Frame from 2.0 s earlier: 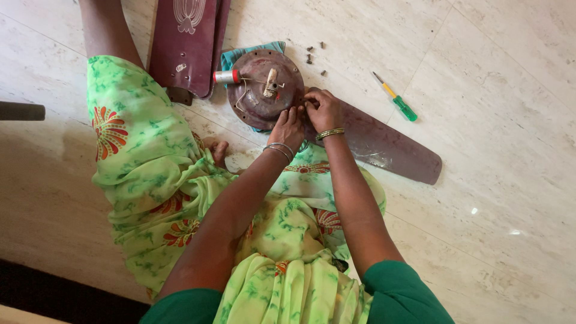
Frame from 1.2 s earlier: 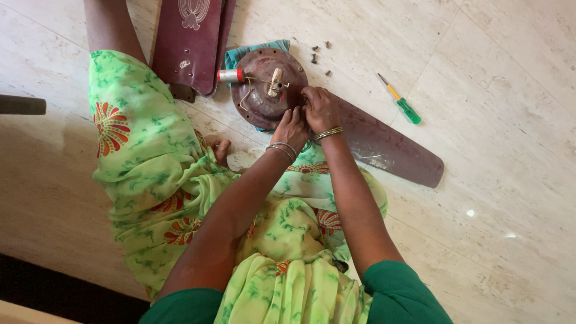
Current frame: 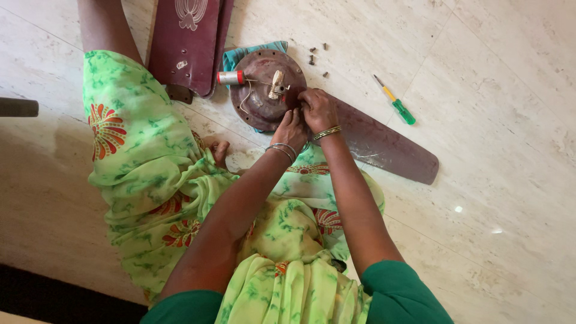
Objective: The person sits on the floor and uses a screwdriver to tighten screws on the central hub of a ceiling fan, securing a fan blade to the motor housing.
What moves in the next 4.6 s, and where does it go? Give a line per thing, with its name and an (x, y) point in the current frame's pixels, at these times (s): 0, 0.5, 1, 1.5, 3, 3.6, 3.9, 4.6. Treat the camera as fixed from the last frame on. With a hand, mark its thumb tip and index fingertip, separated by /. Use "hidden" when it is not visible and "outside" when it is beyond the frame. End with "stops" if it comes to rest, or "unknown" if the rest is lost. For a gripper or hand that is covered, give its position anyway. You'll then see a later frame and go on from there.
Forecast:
right hand: (304, 103)/(302, 96) (307, 105)/(304, 97) (309, 102)/(306, 92) (311, 104)/(309, 99) (312, 103)/(310, 97) (310, 105)/(310, 99) (310, 102)/(310, 97) (315, 104)/(315, 96)

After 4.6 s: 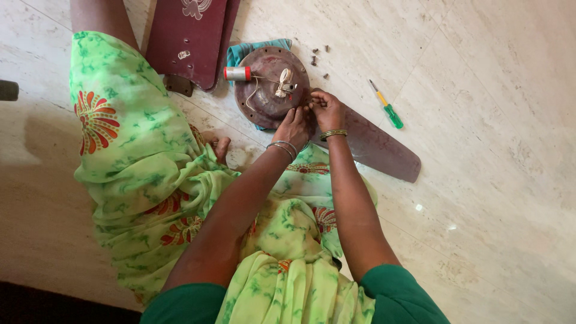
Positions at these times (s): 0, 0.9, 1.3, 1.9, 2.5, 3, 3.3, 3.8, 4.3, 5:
green and yellow screwdriver: (386, 105) (386, 105) (386, 105) (386, 105) (386, 105) (386, 105) (386, 105) (388, 104) (402, 125) (332, 180)
left hand: (304, 134)/(306, 118) (305, 133)/(308, 114) (306, 132)/(307, 112) (306, 132)/(306, 114) (304, 131)/(307, 112) (303, 131)/(305, 113) (302, 132)/(305, 116) (301, 133)/(306, 117) (302, 138)/(307, 120) (295, 176)/(297, 168)
right hand: (312, 103)/(312, 95) (313, 104)/(312, 97) (310, 102)/(312, 97) (307, 100)/(311, 100) (311, 106)/(312, 95) (308, 102)/(310, 98) (329, 98)/(334, 92) (388, 119)/(396, 111) (399, 131)/(412, 129) (329, 179)/(332, 167)

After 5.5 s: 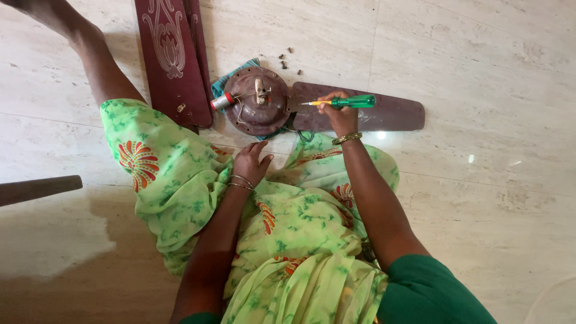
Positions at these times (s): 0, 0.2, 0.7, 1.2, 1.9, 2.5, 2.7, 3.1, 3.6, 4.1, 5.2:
green and yellow screwdriver: (338, 103) (323, 93) (312, 92) (317, 88) (311, 87) (304, 86) (305, 84) (309, 81) (314, 77) (317, 77) hidden
left hand: (271, 157)/(265, 142) (267, 154)/(262, 142) (264, 153)/(260, 142) (262, 154)/(258, 143) (261, 156)/(258, 145) (270, 133)/(271, 124) (290, 104)/(289, 92) (318, 84)/(315, 60) (314, 88)/(303, 75) (309, 79)/(311, 66) (303, 83)/(316, 63)
right hand: (322, 104)/(327, 100) (310, 98)/(314, 93) (301, 96)/(304, 91) (306, 94)/(308, 87) (302, 93)/(302, 88) (295, 93)/(294, 87) (293, 94)/(293, 87) (291, 95)/(295, 90) (305, 84)/(301, 82) (302, 81)/(302, 73) (300, 83)/(298, 74)

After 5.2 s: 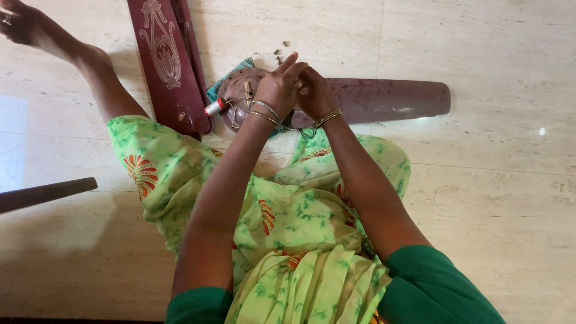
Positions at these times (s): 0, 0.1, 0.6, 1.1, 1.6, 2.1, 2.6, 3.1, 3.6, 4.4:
green and yellow screwdriver: hidden hidden (291, 77) (296, 79) (295, 80) (295, 81) (295, 82) (295, 78) (298, 83) (304, 84)
left hand: (296, 85)/(305, 63) (295, 88)/(310, 63) (291, 85)/(290, 69) (300, 87)/(294, 71) (290, 82)/(293, 71) (289, 81)/(297, 61) (288, 85)/(296, 72) (295, 82)/(296, 64) (301, 86)/(298, 66) (307, 91)/(298, 68)

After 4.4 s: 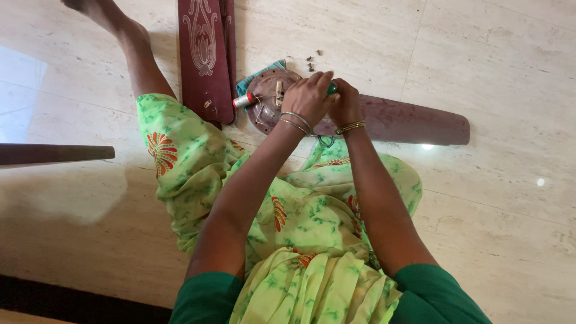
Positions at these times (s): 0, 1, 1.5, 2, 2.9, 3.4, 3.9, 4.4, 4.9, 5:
left hand: (333, 96)/(330, 73) (325, 97)/(328, 75) (327, 92)/(329, 71) (281, 137)/(280, 118) (279, 140)/(279, 126) stops
right hand: (325, 93)/(325, 87) (321, 94)/(320, 88) (322, 90)/(321, 85) (331, 92)/(332, 84) (331, 96)/(330, 89) (331, 96)/(329, 88) (323, 95)/(324, 86) (319, 87)/(330, 86) (322, 80)/(332, 87) (325, 82)/(334, 88)

